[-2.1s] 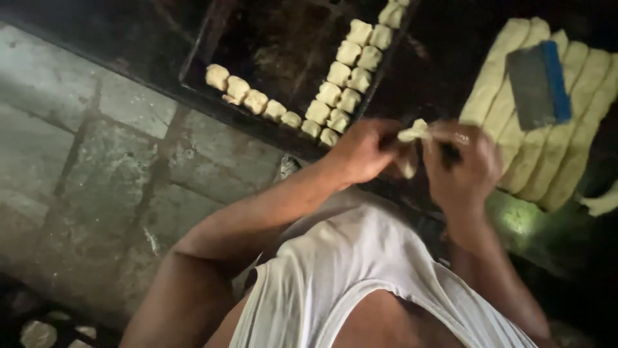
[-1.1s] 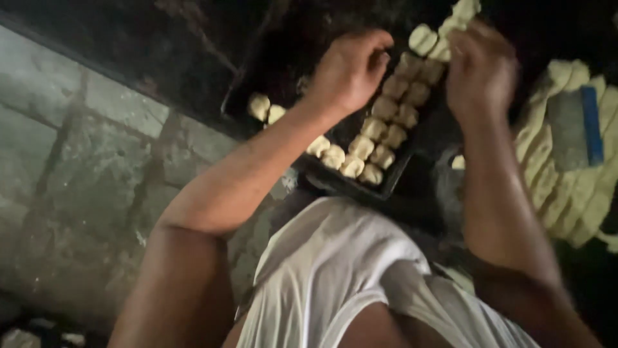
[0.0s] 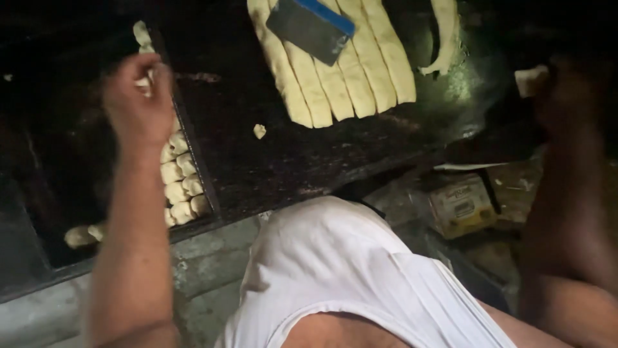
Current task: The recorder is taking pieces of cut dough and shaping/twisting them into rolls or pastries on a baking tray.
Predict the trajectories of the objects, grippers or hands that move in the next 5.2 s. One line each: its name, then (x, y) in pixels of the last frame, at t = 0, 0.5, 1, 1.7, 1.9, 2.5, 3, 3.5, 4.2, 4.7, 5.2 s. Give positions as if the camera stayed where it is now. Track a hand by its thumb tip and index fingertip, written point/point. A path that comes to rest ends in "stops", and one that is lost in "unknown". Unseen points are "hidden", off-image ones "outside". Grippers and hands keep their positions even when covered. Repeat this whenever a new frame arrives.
long dough strip: (390, 46) (390, 46) (390, 46) (390, 46) (390, 46) (390, 46) (390, 46) (390, 46) (555, 165) (500, 115) (505, 116)
dough piece: (146, 83) (134, 108) stops
dough piece: (530, 81) (373, 155) (378, 156) (291, 169) (234, 191) (87, 94) (156, 80) (136, 82) (169, 71) stops
left hand: (163, 72)/(159, 64) (372, 158)/(376, 143) (366, 151)/(365, 149) (313, 156)/(320, 141) (281, 169)/(274, 149) (123, 151)/(107, 138) (165, 67)/(166, 61) (143, 67)/(131, 54) (413, 138)/(430, 114) (442, 139)/(421, 153) (441, 143)/(427, 155)
right hand: (541, 81)/(549, 73) (383, 155)/(383, 139) (377, 151)/(371, 133) (325, 178)/(320, 162) (271, 166)/(244, 151) (138, 52)/(132, 41) (383, 24)/(376, 20) outside (596, 147)/(586, 124) (549, 103)/(545, 87) (501, 127)/(507, 101)

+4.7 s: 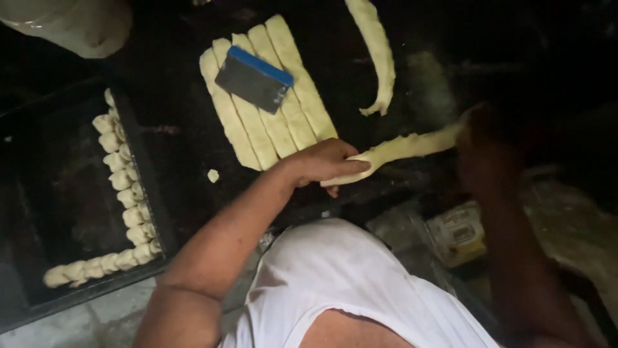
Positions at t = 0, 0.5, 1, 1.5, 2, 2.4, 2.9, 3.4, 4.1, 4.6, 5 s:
blue-handled dough scraper: (254, 79) (254, 79) (254, 79) (254, 79) (254, 79) (254, 79) (327, 65) (373, 134) (525, 74) (430, 51) (337, 29)
long dough strip: (410, 146) (422, 145) (406, 150) (400, 150) (386, 152) (355, 150) (339, 146) (364, 125) hidden hidden hidden
dough piece: hidden hidden hidden hidden hidden hidden hidden (310, 165) (320, 178) (318, 187) (325, 184)
left hand: (367, 166)/(356, 177) (364, 171)/(362, 180) (356, 179)/(353, 186) (352, 174)/(343, 164) (318, 184)/(320, 173) (305, 196)/(306, 184) (316, 190)/(304, 170) (310, 180)/(299, 163) (302, 181)/(293, 174) (305, 193)/(291, 183) (310, 186)/(298, 179)
right hand: (473, 130)/(475, 112) (444, 150)/(450, 124) (392, 172)/(393, 149) (370, 180)/(372, 154) (326, 212)/(326, 180) (348, 119)/(346, 112) (343, 50)/(349, 27) (390, 136)/(407, 132) (520, 88)/(533, 88) unknown

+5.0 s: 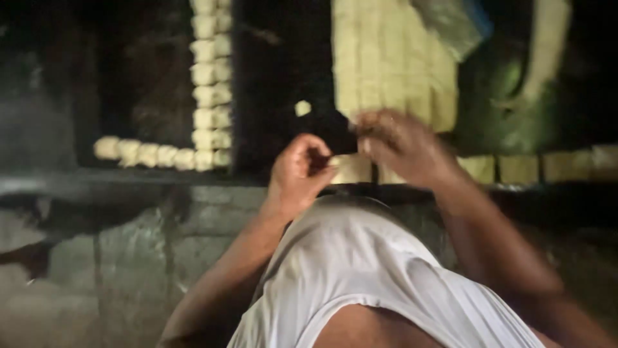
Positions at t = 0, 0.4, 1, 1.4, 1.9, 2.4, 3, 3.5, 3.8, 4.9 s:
dough piece: (351, 168) (280, 134) (258, 130) (265, 139) (284, 143) (267, 135) (285, 134) (219, 15) outside hidden
left hand: (334, 165)/(324, 154) (290, 140)/(290, 126) (269, 148)/(271, 127) (262, 127)/(277, 124) (272, 158)/(259, 152) (271, 149)/(279, 129) (215, 134)/(190, 98) (172, 152)/(161, 132) (156, 161)/(152, 149) (179, 143)/(180, 137)
right hand: (367, 137)/(364, 118) (300, 155)/(293, 132) (266, 126)/(268, 112) (274, 163)/(269, 137) (294, 139)/(290, 124) (283, 161)/(277, 147) (285, 122)/(281, 102) (229, 32)/outside outside (380, 100)/(383, 96)

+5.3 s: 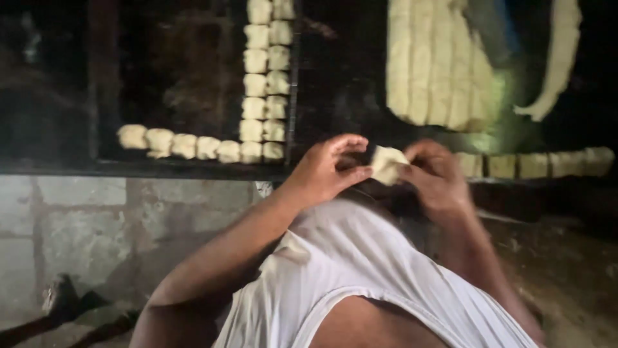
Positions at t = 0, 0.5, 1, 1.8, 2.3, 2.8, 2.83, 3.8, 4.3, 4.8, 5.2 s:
dough piece: (387, 165) (360, 142) (365, 149) (372, 147) (352, 148) (308, 144) (305, 146) (257, 142) (229, 138) (202, 135) (202, 135)
dough piece: (423, 182) (423, 182) (423, 182) (423, 182) (423, 182) (423, 182) (423, 182) (423, 182) (423, 182) (384, 149) (376, 141)
left hand: (367, 165)/(364, 144) (356, 147)/(355, 137) (375, 161)/(372, 148) (366, 148)/(361, 148) (358, 151)/(368, 136) (321, 149)/(306, 125) (315, 151)/(296, 117) (258, 140)/(260, 133) (255, 134)/(250, 125) (378, 158)/(378, 147) (364, 148)/(366, 134)
right hand: (396, 170)/(401, 163) (513, 113)/(512, 109) (377, 146)/(379, 131) (375, 134)/(375, 128) (368, 152)/(373, 142) (328, 144)/(311, 130) (327, 146)/(310, 131) (381, 119)/(376, 117) (450, 166)/(449, 158) (464, 144)/(461, 142) (485, 132)/(479, 130)

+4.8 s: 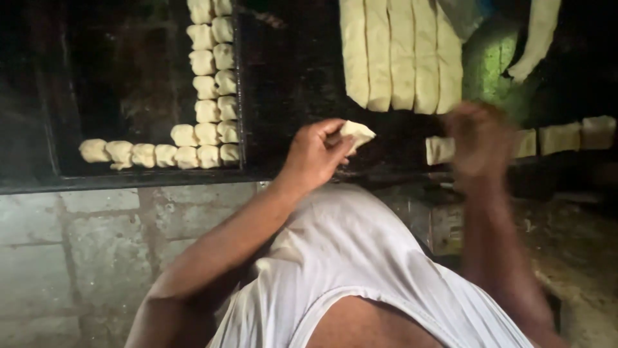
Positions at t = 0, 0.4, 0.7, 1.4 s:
dough piece: (356, 134) (347, 127) (343, 143) (270, 167)
left hand: (357, 143)/(358, 132) (342, 134)/(343, 119) (349, 148)/(360, 132) (299, 139)/(295, 128)
right hand: (452, 120)/(448, 118) (479, 103)/(473, 102) (374, 157)/(376, 126) (323, 148)/(326, 141)

